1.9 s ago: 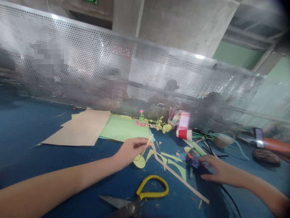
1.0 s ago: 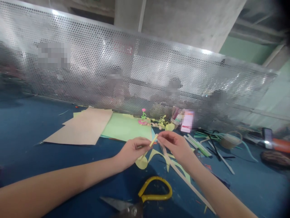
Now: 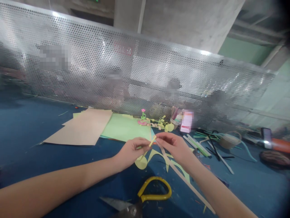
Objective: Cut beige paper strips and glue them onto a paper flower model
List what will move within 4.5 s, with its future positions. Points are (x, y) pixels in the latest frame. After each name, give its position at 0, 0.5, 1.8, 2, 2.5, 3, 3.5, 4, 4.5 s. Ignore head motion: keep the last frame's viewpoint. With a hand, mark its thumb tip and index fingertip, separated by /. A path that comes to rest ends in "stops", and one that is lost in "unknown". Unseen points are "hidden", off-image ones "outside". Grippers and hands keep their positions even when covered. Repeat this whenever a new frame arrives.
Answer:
yellow paper flower stem with round base: (146, 153) (146, 153) (142, 157) (142, 158) (140, 155) (139, 149) (138, 147) (137, 150) (133, 155)
long beige paper strip: (177, 170) (177, 170) (173, 169) (174, 169) (179, 170) (176, 166) (172, 162) (165, 176) (125, 174)
red and white paper cup: (193, 140) (193, 140) (193, 140) (193, 140) (179, 141) (182, 128) (179, 128) stops
left hand: (151, 148)/(155, 147) (152, 149)/(155, 148) (153, 145)/(153, 137) (152, 145)/(152, 136) (150, 141)/(150, 137) (147, 137)/(146, 134) (143, 137)/(145, 131) (142, 145)/(143, 145) (141, 149)/(142, 148)
right hand: (156, 140)/(154, 138) (156, 141)/(155, 140) (153, 141)/(153, 141) (153, 141)/(152, 140) (177, 148)/(182, 132) (181, 124)/(185, 120) (161, 135)/(160, 134) (164, 157)/(150, 154) (134, 147)/(133, 152)

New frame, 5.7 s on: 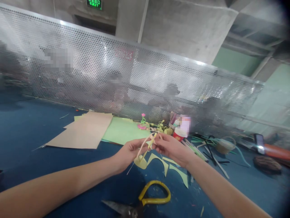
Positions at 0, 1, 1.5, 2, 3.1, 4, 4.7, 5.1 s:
yellow paper flower stem with round base: (145, 155) (146, 154) (146, 155) (144, 152) (143, 156) (141, 155) (146, 161) (147, 161)
long beige paper strip: (145, 142) (142, 140) (149, 137) (169, 146) (149, 185) (161, 177) (171, 184) (173, 184)
left hand: (149, 148)/(152, 140) (150, 149)/(152, 140) (150, 148)/(153, 146) (147, 147)/(150, 139) (148, 149)/(150, 141) (146, 150)/(149, 143) (151, 155)/(156, 152) (151, 154)/(156, 149)
right hand: (151, 140)/(155, 142) (159, 141)/(159, 141) (167, 136)/(163, 138) (177, 141)/(178, 143) (157, 171)/(158, 176) (174, 173)/(160, 170) (161, 150)/(159, 150) (159, 151)/(158, 151)

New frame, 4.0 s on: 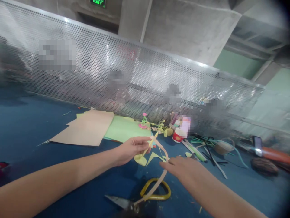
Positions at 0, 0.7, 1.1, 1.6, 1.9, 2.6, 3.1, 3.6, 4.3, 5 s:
yellow paper flower stem with round base: (145, 152) (150, 157) (151, 157) (151, 157) (151, 157) (153, 157) (157, 156) (164, 154) (158, 153) (160, 157)
long beige paper strip: (164, 173) (174, 179) (176, 179) (176, 179) (176, 180) (174, 180) (176, 182) (190, 184) (173, 175) (184, 184)
left hand: (150, 147)/(153, 141) (155, 151)/(160, 149) (155, 151)/(159, 146) (155, 151)/(159, 145) (156, 151)/(159, 145) (157, 150)/(161, 144) (161, 151)/(166, 146) (170, 143)/(170, 141) (165, 141)/(163, 138) (168, 144)/(167, 142)
right hand: (176, 169)/(163, 167) (165, 147)/(163, 148) (163, 148)/(161, 149) (164, 148)/(162, 148) (164, 148)/(162, 148) (165, 146)/(162, 147) (165, 145)/(164, 147) (173, 142)/(170, 144) (180, 162)/(167, 159) (183, 155)/(172, 156)

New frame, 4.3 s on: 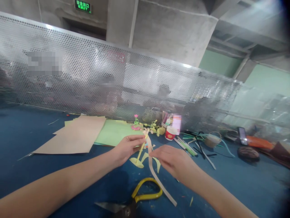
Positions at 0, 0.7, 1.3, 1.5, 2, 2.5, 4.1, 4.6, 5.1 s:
yellow paper flower stem with round base: (140, 153) (141, 156) (135, 170) (142, 172) (142, 167) (144, 162) (138, 152) (139, 155) (139, 156)
long beige paper strip: (153, 173) (162, 179) (142, 189) (128, 185) (171, 147) (172, 129) (150, 173) (153, 177) (154, 178)
left hand: (146, 140)/(146, 138) (147, 144)/(148, 142) (150, 164)/(151, 163) (154, 170)/(155, 168) (151, 159)/(154, 158) (151, 154)/(153, 155) (144, 141)/(145, 139) (145, 145)/(145, 142) (145, 147)/(146, 144)
right hand: (159, 159)/(148, 158) (163, 153)/(152, 155) (147, 159)/(146, 162) (148, 156)/(146, 156) (148, 141)/(149, 143) (154, 147)/(154, 144) (173, 171)/(166, 172) unknown

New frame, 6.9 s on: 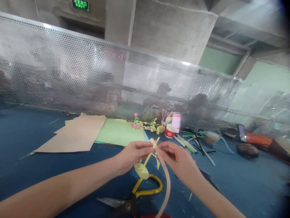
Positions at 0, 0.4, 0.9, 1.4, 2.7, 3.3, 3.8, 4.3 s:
yellow paper flower stem with round base: (147, 160) (147, 161) (147, 161) (148, 160) (145, 154) (144, 156) stops
long beige paper strip: (168, 180) (176, 179) (177, 180) (178, 181) (175, 177) (174, 177) stops
blue hot glue gun: (205, 175) (205, 175) (205, 175) (205, 175) (195, 169) (192, 160) (184, 158) (192, 151)
yellow-green paper disc: (179, 148) (179, 148) (179, 148) (179, 148) (179, 148) (168, 148) (158, 147) (181, 157)
left hand: (154, 150)/(154, 147) (154, 150)/(157, 146) (154, 149)/(158, 146) (155, 149)/(157, 145) (150, 145)/(150, 145) (147, 147)/(148, 147) stops
right hand: (158, 150)/(157, 150) (162, 149)/(161, 149) (162, 150)/(161, 150) (161, 149)/(160, 149) (202, 166)/(213, 176) (193, 165)/(192, 165) (177, 163)/(178, 178) (188, 152)/(191, 151)

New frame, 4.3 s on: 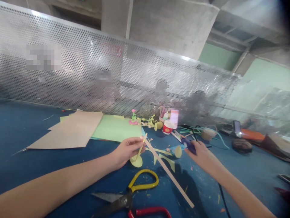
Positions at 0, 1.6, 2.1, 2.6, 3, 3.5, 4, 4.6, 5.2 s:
long beige paper strip: (169, 173) (158, 160) (158, 159) (158, 157) (168, 170) (168, 171) (166, 171) (161, 171) (174, 180)
blue hot glue gun: (189, 145) (166, 152) (166, 152) (187, 153) (200, 153) (193, 163) stops
right hand: (185, 146)/(188, 146) (159, 155)/(158, 159) (159, 157)/(165, 171) unknown

